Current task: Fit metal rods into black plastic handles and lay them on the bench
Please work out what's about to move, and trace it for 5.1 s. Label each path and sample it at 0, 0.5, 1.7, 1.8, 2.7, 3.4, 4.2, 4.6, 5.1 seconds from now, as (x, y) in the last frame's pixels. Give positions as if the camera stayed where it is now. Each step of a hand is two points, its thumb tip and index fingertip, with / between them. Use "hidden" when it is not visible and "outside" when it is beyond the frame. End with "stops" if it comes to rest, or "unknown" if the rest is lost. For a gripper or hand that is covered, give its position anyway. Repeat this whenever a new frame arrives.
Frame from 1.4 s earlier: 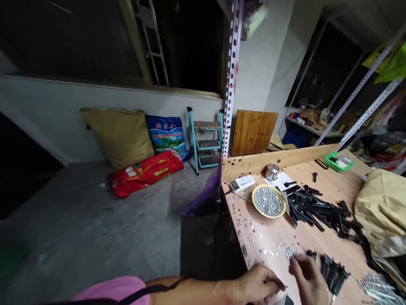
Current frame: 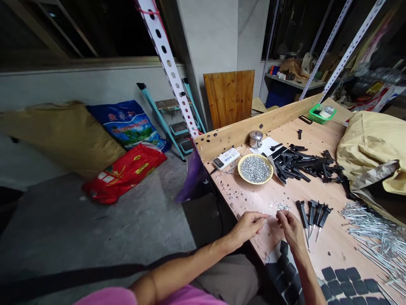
black plastic handle with metal rod: (261, 222) (279, 240) (311, 292) (312, 293) (317, 301) (316, 296) (316, 293) (306, 301) outside
left hand: (270, 220)/(270, 218) (291, 244)/(292, 239) (321, 304)/(324, 298) outside/(324, 302) outside (323, 304)/(324, 304) outside/(330, 301) (336, 289)/(321, 270) (305, 241)/(312, 244)
right hand: (278, 210)/(274, 217) (295, 238)/(289, 236) outside/(327, 304) outside outside outside/(328, 301) outside (322, 290)/(313, 277) outside

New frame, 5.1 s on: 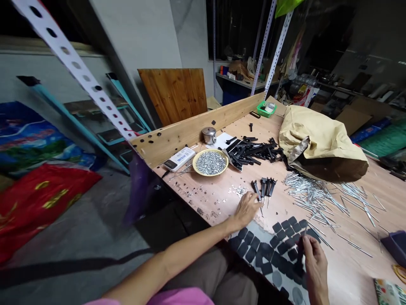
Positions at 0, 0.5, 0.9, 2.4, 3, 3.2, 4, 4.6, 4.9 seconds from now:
black plastic handle with metal rod: (301, 247) (317, 245) hidden hidden hidden hidden hidden hidden hidden
black plastic handle with metal rod: (256, 190) (252, 188) (264, 199) (228, 194) (226, 192) (225, 193) (241, 208) (247, 216) (247, 224)
left hand: (259, 207)/(264, 208) (258, 204)/(259, 206) (266, 209)/(268, 213) (238, 192)/(241, 191) (235, 194)/(238, 193) (238, 194)/(241, 193) (254, 209)/(257, 208) (258, 220)/(262, 217) (259, 227)/(264, 228)
right hand: (302, 236)/(299, 237) (306, 241)/(301, 240) (300, 244)/(296, 247) (284, 246)/(281, 242) (250, 188)/(248, 194) (250, 188)/(249, 194) (259, 207)/(270, 208) (263, 219)/(261, 216) (265, 226)/(263, 226)

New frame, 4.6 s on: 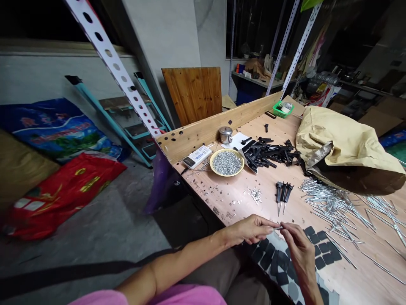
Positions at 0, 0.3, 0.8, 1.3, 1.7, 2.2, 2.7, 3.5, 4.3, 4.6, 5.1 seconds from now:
black plastic handle with metal rod: (270, 228) (271, 237) (273, 240) (274, 237) (275, 234) (276, 236) (276, 241) (280, 241) (276, 256) (282, 260) (341, 265)
left hand: (278, 231)/(280, 226) (279, 239)/(282, 238) (277, 242)/(283, 243) (274, 240)/(281, 239) (275, 237)/(282, 236) (283, 241)/(285, 239) (278, 244)/(284, 244) (280, 241)/(287, 243) (296, 240)/(293, 239) (298, 240)/(294, 240) (285, 230)/(281, 220)
right hand: (283, 230)/(279, 226) (285, 238)/(281, 237) (287, 242)/(284, 242) (287, 245)/(281, 241) (287, 239)/(281, 235) (289, 240)/(283, 238) (287, 246)/(283, 245) (303, 240)/(290, 238) (285, 243)/(281, 240) (291, 244)/(285, 249) (325, 254)/(319, 256)

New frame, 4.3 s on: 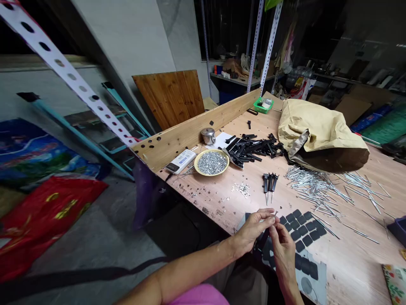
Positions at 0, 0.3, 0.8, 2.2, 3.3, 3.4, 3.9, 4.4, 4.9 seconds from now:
black plastic handle with metal rod: (263, 238) (270, 242) (325, 237) hidden hidden hidden hidden hidden hidden
black plastic handle with metal rod: (266, 184) (266, 184) (266, 184) (266, 184) (235, 218) (232, 215) (235, 215) (248, 211) (256, 219)
left hand: (278, 219)/(278, 221) (281, 220)/(280, 221) (272, 214)/(269, 207) (258, 205)/(256, 199) (242, 199)/(240, 198) (239, 197)/(238, 196) (245, 194)/(245, 199) (253, 204)/(256, 204) (258, 220)/(264, 217)
right hand: (270, 226)/(269, 224) (277, 226)/(273, 232) (310, 230)/(307, 234) unknown

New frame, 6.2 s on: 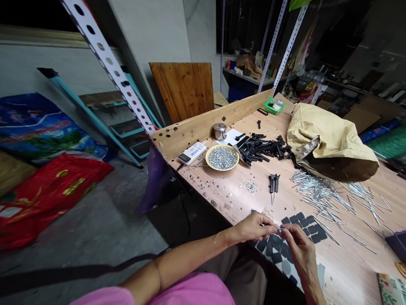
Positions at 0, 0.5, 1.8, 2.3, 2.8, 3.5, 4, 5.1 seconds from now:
black plastic handle with metal rod: (269, 227) (267, 234) (272, 228) (273, 228) (273, 227) (271, 232) (274, 233) (273, 242)
left hand: (277, 230)/(279, 234) (280, 234)/(280, 242) (278, 231)/(280, 234) (278, 231)/(281, 233) (277, 230)/(281, 232) (284, 234)/(282, 242) (290, 237)/(285, 244) (287, 219)/(286, 222)
right hand: (283, 229)/(281, 233) (282, 232)/(278, 236) (284, 231)/(282, 233) (285, 230)/(281, 232) (285, 227)/(282, 232) (287, 233)/(282, 234) (289, 232)/(286, 242) (281, 229)/(275, 229)

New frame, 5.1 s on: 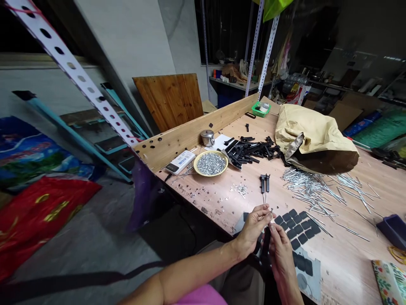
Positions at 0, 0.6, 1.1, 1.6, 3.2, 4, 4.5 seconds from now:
black plastic handle with metal rod: (265, 241) (301, 237) (319, 233) (318, 240) hidden hidden hidden
black plastic handle with metal rod: (263, 184) (263, 184) (263, 184) (263, 184) (263, 184) (264, 183) (234, 203)
left hand: (274, 215)/(275, 218) (277, 218)/(274, 213) (272, 211)/(267, 207) (268, 206)/(263, 200) (261, 206)/(258, 200) (255, 204)/(265, 199) (243, 198)/(244, 200)
right hand: (270, 226)/(266, 227) (299, 226)/(296, 227) (307, 229)/(305, 230) (301, 232)/(298, 238) (302, 240)/(303, 245) (266, 197)/(269, 202) (251, 187)/(251, 189)

